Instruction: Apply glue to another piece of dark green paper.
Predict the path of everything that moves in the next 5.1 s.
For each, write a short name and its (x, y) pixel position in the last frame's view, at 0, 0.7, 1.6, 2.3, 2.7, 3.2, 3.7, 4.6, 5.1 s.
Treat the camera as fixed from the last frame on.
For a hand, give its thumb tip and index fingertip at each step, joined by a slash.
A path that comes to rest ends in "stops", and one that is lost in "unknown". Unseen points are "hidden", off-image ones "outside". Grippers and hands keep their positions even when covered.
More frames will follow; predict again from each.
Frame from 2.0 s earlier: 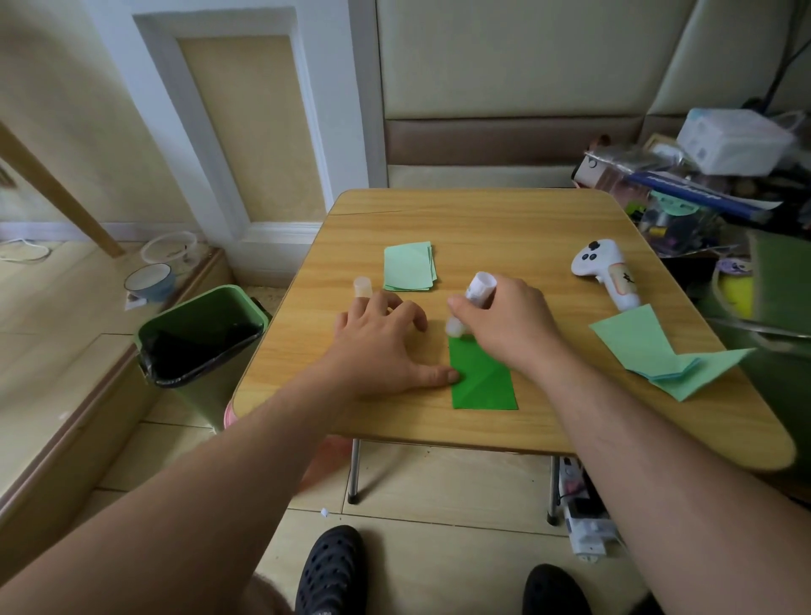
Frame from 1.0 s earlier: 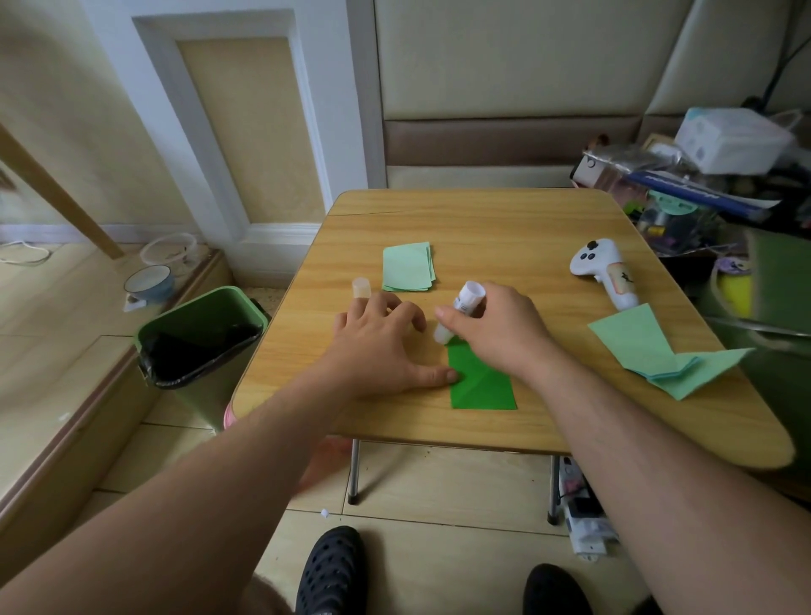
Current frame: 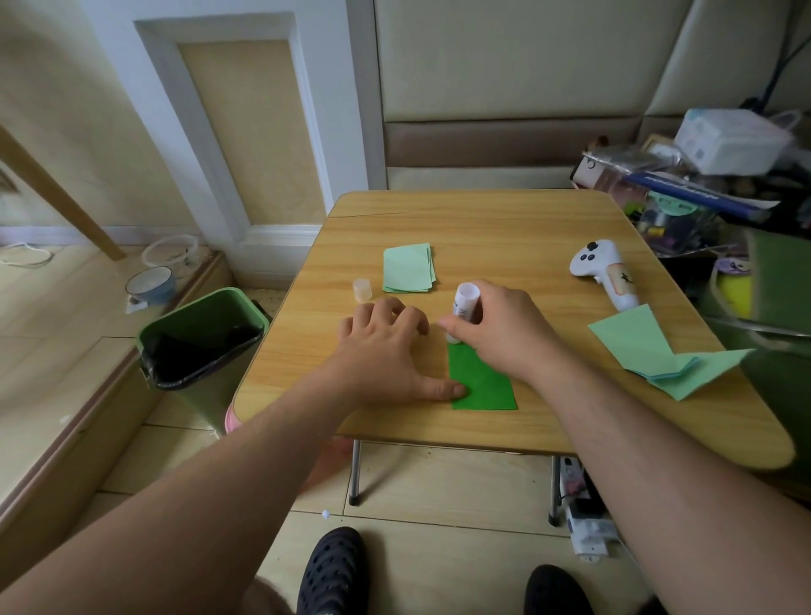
white glue stick: (461, 312) (503, 317) (506, 319) (517, 316) (473, 326) (515, 321) (500, 328) (516, 322) (514, 318)
right hand: (437, 317)/(463, 318) (489, 318)/(506, 323) (494, 325)/(509, 330) (506, 317)/(522, 326) (448, 324)/(466, 331) (501, 325)/(520, 329) (483, 330)/(503, 338) (507, 321)/(519, 330) (495, 314)/(512, 326)

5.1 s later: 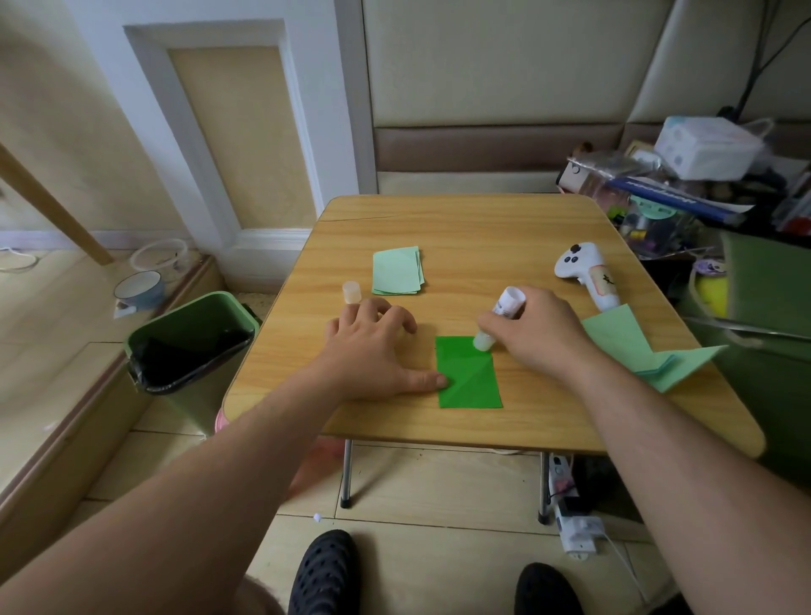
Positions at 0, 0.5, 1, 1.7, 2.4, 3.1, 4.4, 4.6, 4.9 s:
white glue stick: (499, 318) (503, 315) (510, 328) (508, 328) (478, 330) (465, 338) (457, 331) (465, 339) (497, 337)
right hand: (480, 315)/(497, 326) (483, 308)/(498, 319) (487, 326)/(505, 335) (486, 327)/(502, 334) (464, 334)/(484, 337) (447, 344)/(465, 346) (435, 330)/(456, 337) (446, 343)/(465, 348) (485, 339)/(504, 345)

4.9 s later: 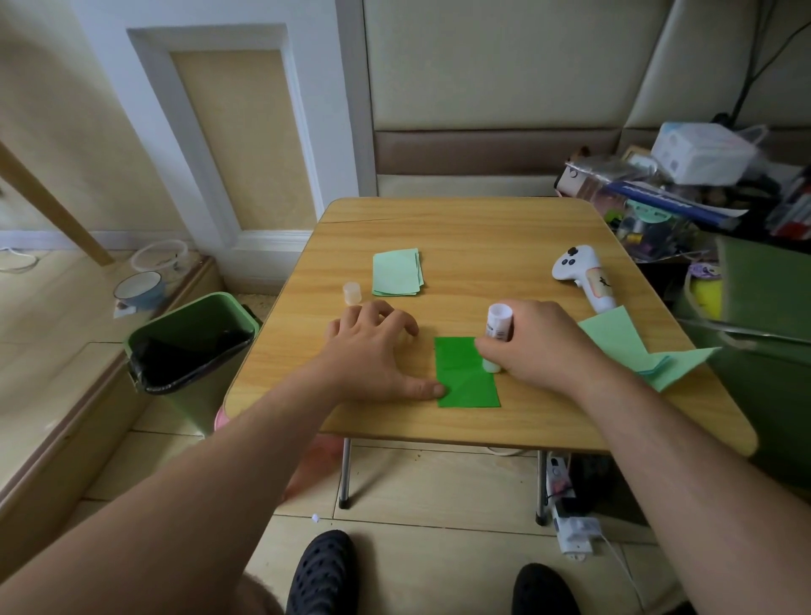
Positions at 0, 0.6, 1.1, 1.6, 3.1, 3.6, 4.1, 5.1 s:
white glue stick: (495, 337) (489, 343) (453, 346) (494, 339) (501, 352) (483, 355) (500, 343) (498, 377)
right hand: (483, 340)/(502, 345) (476, 348)/(491, 353) (432, 351)/(453, 354) (479, 343)/(497, 347) (488, 359)/(508, 359) (464, 362)/(482, 363) (481, 348)/(496, 353) (476, 384)/(496, 382)

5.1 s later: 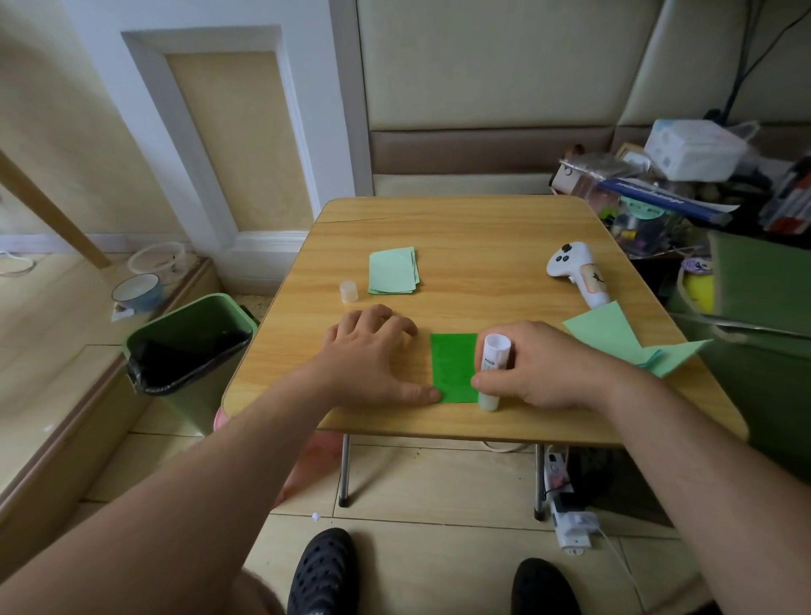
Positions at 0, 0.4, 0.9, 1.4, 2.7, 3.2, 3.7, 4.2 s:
white glue stick: (493, 372) (483, 338) (499, 323) (475, 325) (442, 340) (438, 329) (455, 348) (442, 368)
left hand: (438, 395)/(416, 332) (439, 394)/(416, 332) (438, 395)/(416, 333) (438, 393)/(416, 331) (438, 396)/(410, 323) (436, 396)/(410, 324) (407, 357)/(400, 331) (417, 352)/(400, 328)
right hand: (471, 379)/(491, 377) (465, 342)/(484, 347) (479, 322)/(496, 331) (465, 326)/(482, 332) (422, 346)/(442, 346) (418, 331)/(440, 333) (432, 348)/(457, 354) (422, 372)/(446, 373)

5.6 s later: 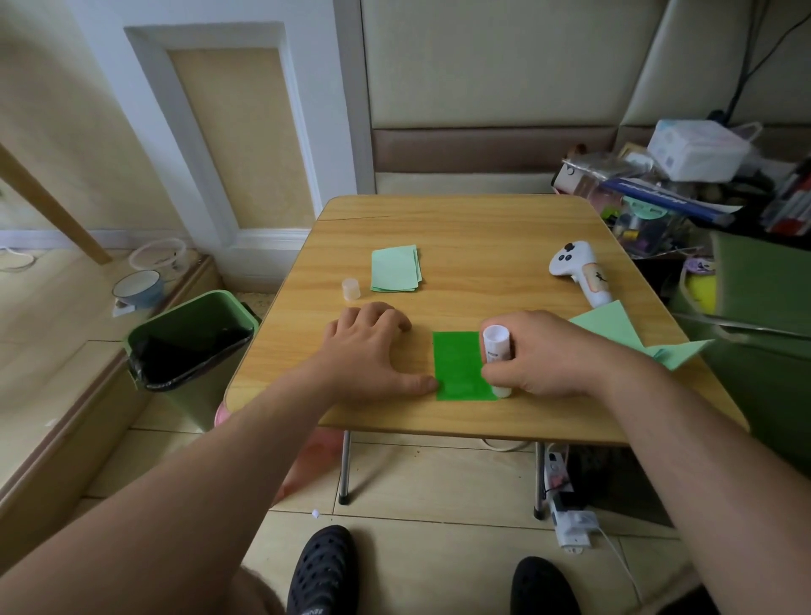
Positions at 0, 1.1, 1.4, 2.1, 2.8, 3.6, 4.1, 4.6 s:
white glue stick: (498, 360) (480, 367) (495, 348) (494, 350) (480, 350) (451, 363) (447, 361) (510, 299)
left hand: (435, 381)/(409, 330) (436, 382)/(409, 330) (436, 377)/(410, 329) (419, 353)/(408, 325) stops
right hand: (486, 370)/(504, 364) (466, 380)/(476, 374) (479, 354)/(495, 356) (482, 358)/(502, 353) (466, 356)/(484, 355) (434, 368)/(456, 366) (431, 368)/(450, 365) (493, 297)/(512, 310)

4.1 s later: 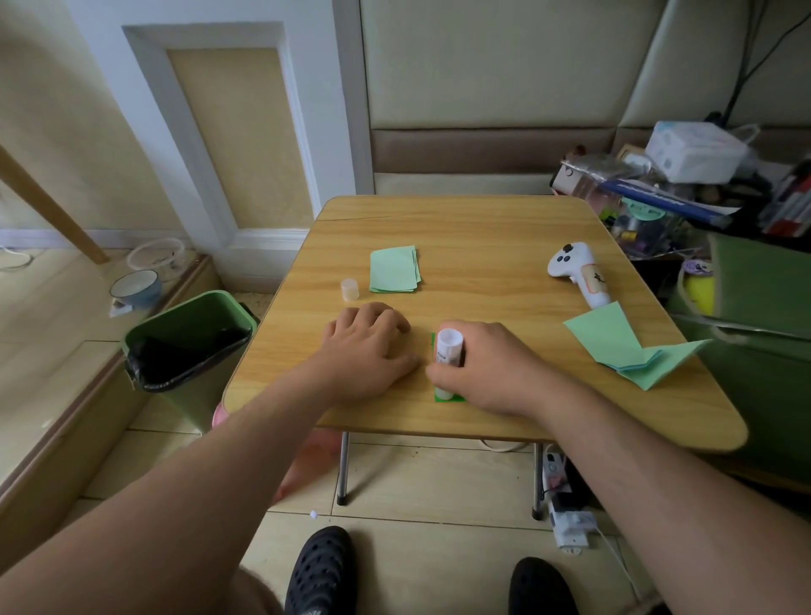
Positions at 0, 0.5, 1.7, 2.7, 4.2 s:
white glue stick: (446, 363) (509, 301) (480, 324) (468, 331) (521, 294)
left hand: (419, 351)/(407, 326) (416, 351)/(407, 326) (420, 347)/(408, 325) (417, 346)/(406, 327) (422, 319)/(418, 323)
right hand: (430, 369)/(449, 367) (492, 298)/(510, 311) (462, 324)/(482, 329) (445, 328)/(467, 337) (507, 287)/(525, 287)

